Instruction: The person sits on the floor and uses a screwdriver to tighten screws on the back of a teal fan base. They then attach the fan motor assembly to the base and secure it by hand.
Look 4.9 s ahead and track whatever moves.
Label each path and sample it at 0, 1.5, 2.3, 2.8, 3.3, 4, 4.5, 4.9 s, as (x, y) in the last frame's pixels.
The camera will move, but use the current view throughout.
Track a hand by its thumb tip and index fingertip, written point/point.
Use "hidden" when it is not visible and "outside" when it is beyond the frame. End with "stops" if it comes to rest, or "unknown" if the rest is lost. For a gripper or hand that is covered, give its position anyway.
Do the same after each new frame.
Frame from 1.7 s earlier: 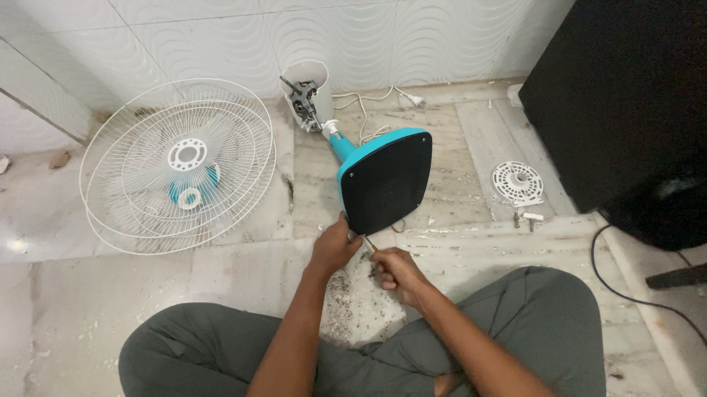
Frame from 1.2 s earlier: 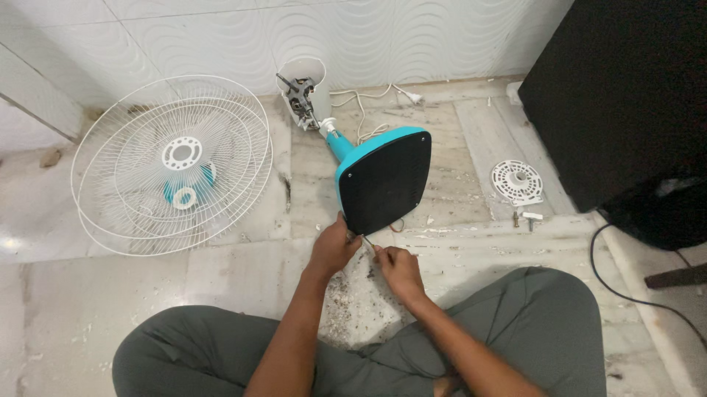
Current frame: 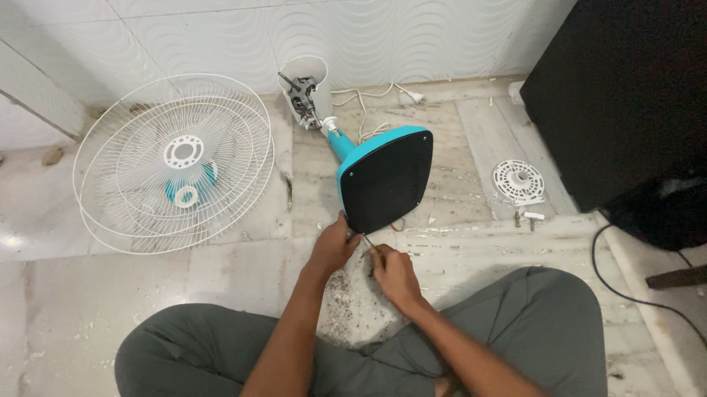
yellow-handled screwdriver: (377, 251) (371, 246) (371, 248) (379, 248) (496, 214) (468, 206) (460, 223) (460, 223)
teal fan base with stand: (380, 175) (377, 173) (377, 175) (379, 172) (379, 174) (395, 177) (397, 177) (392, 173)
left hand: (360, 237)/(348, 214) (362, 215)/(351, 210) (361, 216)/(348, 210) (363, 216)/(352, 213) (368, 206)/(352, 194) (396, 215)/(376, 195) stops
right hand: (372, 250)/(375, 254) (371, 245)/(370, 250) (371, 243)/(364, 254) (380, 248)/(380, 260) (492, 223)/(497, 209) (469, 213)/(475, 203) (467, 202)/(469, 200) (462, 205)/(466, 207)

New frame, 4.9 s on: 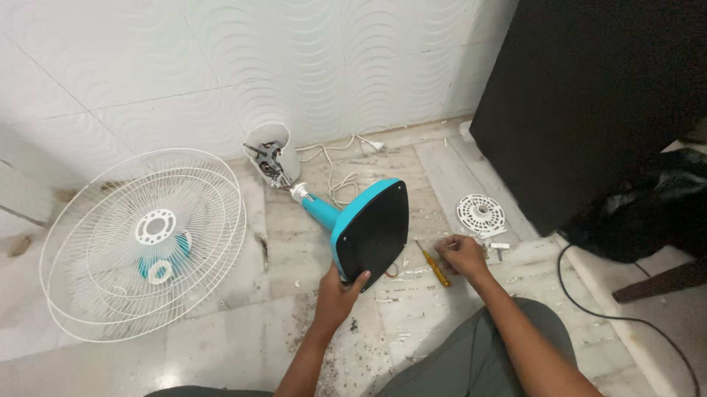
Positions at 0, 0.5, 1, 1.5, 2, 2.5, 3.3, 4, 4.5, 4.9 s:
teal fan base with stand: (362, 229) (368, 233) (362, 223) (365, 214) (375, 213) (384, 206) (384, 220) (387, 223) (399, 216) (402, 217)
fan motor assembly in white housing: (272, 157) (272, 157) (272, 157) (279, 149) (283, 153) (280, 185) (254, 268) (240, 274) stops
left hand: (368, 273)/(352, 251) (335, 277)/(338, 247) (280, 195)/(259, 177) (258, 132)/(255, 129) (273, 138)/(270, 140) (290, 182)/(279, 181) (252, 262)/(238, 265) (245, 272)/(230, 260) (312, 291)/(302, 285) (295, 272)/(304, 279)
right hand: (437, 247)/(441, 248) (392, 272)/(423, 228) (338, 281)/(377, 218) (336, 278)/(367, 215) (349, 258)/(385, 204) (387, 236)/(408, 185) (388, 236)/(405, 213) (391, 235)/(411, 215) (407, 227)/(424, 212) (411, 225)/(429, 210)

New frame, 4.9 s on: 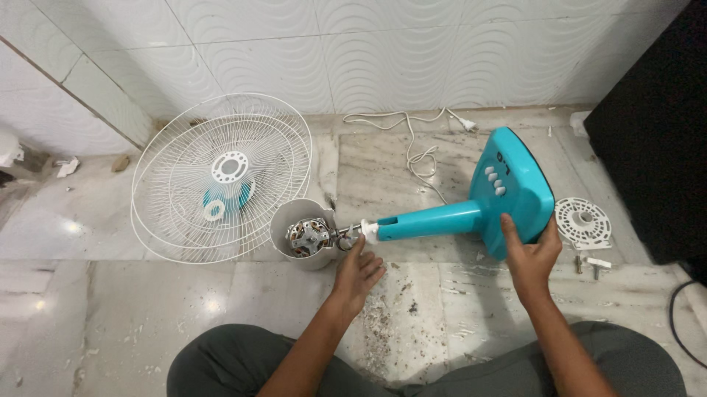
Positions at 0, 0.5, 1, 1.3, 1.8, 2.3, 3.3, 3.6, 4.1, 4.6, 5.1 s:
teal fan base with stand: (494, 205) (498, 204) (489, 204) (480, 199) (485, 198) (477, 200) (471, 201) (470, 201) (460, 203) (467, 202) (467, 203)
fan motor assembly in white housing: (307, 235) (306, 233) (307, 233) (304, 234) (300, 237) (300, 237) (298, 238) (298, 237) (292, 240) stops
left hand: (360, 239)/(365, 248) (378, 228)/(378, 225) (376, 229)/(372, 226) (373, 228)/(366, 225) (366, 228)/(366, 225) (327, 234)/(341, 230) (339, 228)/(345, 230) (339, 228)/(342, 229) (337, 230)/(339, 232) (329, 228)/(340, 232) (330, 227)/(345, 232)
right hand: (505, 217)/(528, 203) (510, 215)/(535, 199) (497, 215)/(520, 203) (489, 211)/(510, 198) (495, 211)/(513, 199) (488, 213)/(505, 200) (482, 218)/(495, 205) (480, 220)/(496, 206) (469, 221)/(484, 206) (477, 218)/(493, 202) (476, 216)/(492, 201)

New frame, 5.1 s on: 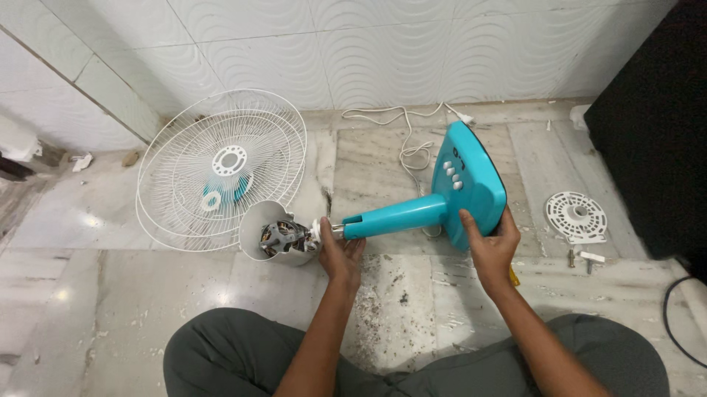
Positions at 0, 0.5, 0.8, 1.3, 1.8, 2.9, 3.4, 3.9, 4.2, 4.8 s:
teal fan base with stand: (454, 198) (440, 197) (440, 203) (449, 219) (464, 213) (472, 211) (477, 212) (480, 210) (471, 205) (471, 202)
fan motor assembly in white housing: (279, 235) (281, 236) (279, 233) (286, 235) (290, 233) (292, 234) (297, 229) (296, 231) stops
white wing-knob screw: (592, 258) (592, 258) (592, 258) (592, 258) (592, 258) (592, 251) (611, 242) (408, 181) (390, 169) (399, 162)
left hand: (322, 222)/(338, 227) (325, 223)/(339, 224) (325, 220)/(339, 217) (334, 213)/(344, 208) (343, 216)/(355, 210) (348, 217)/(362, 212) (350, 222)/(360, 218) (342, 215)/(360, 215) stops
right hand: (462, 212)/(480, 197) (449, 222)/(478, 200) (453, 240)/(480, 219) (455, 288)/(478, 235) (502, 288)/(511, 253) (590, 257)/(593, 239) (609, 244)/(621, 232) (415, 193)/(423, 183) (395, 181)/(403, 177) (407, 179)/(414, 175)

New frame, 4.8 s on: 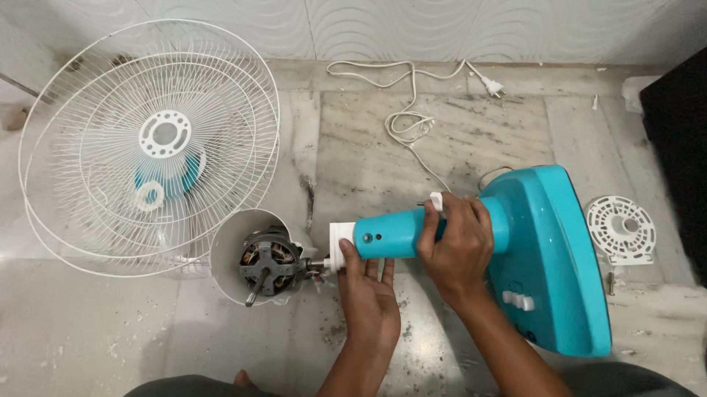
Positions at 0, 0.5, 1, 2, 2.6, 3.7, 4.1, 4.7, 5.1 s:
white wing-knob screw: (436, 202) (432, 193) (428, 194) (356, 230) (366, 259) (361, 277) (354, 270) (360, 267) (364, 261)
left hand: (339, 245)/(358, 234) (343, 242)/(361, 234) (345, 244)/(361, 232) (343, 243)/(363, 231) (345, 244)/(360, 230) (364, 255)/(361, 222) (357, 256)/(357, 213) (368, 251)/(350, 206) (363, 256)/(349, 205)
right hand: (430, 202)/(440, 197) (428, 200)/(438, 194) (425, 200)/(435, 195) (372, 241)/(366, 218) (368, 253)/(363, 212) (379, 257)/(377, 234) (384, 259)/(386, 247) (391, 265)/(397, 208) (395, 261)/(391, 211)

